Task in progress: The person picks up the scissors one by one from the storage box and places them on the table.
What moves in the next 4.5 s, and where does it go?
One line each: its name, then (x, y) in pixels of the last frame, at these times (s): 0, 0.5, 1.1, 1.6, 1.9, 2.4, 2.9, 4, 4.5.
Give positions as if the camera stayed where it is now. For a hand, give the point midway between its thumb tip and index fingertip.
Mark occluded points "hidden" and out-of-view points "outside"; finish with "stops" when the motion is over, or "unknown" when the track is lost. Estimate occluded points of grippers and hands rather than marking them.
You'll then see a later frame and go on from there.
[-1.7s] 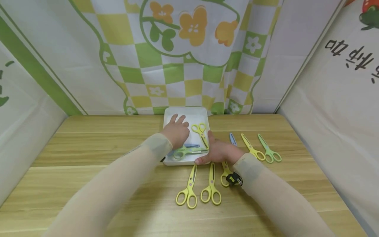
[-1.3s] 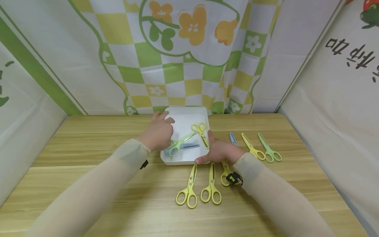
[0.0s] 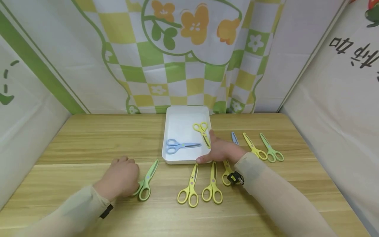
green craft scissors: (146, 180) (163, 188) (170, 184) stops
left hand: (129, 181) (145, 186) (152, 184) (159, 165) (172, 152) (178, 150) (166, 134) (171, 135) (160, 140)

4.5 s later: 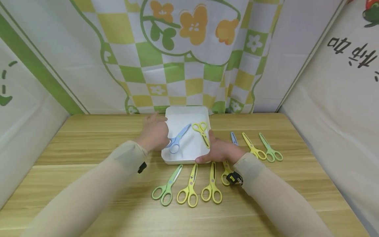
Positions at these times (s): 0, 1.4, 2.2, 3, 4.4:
blue craft scissors: (178, 138) (159, 165) stops
yellow craft scissors: (202, 132) (202, 132) (202, 132) (203, 133) (185, 141)
left hand: (159, 140) (144, 169) (147, 164) (195, 135) (172, 136)

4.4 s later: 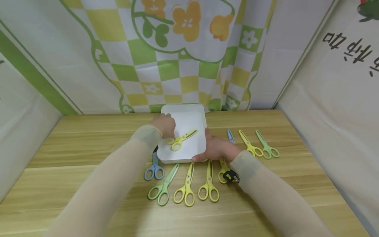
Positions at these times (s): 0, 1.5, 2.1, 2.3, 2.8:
yellow craft scissors: (181, 140) (152, 141) (132, 162) (134, 163) (136, 163)
left hand: (168, 135) (136, 149) (117, 169) (119, 171) (121, 172)

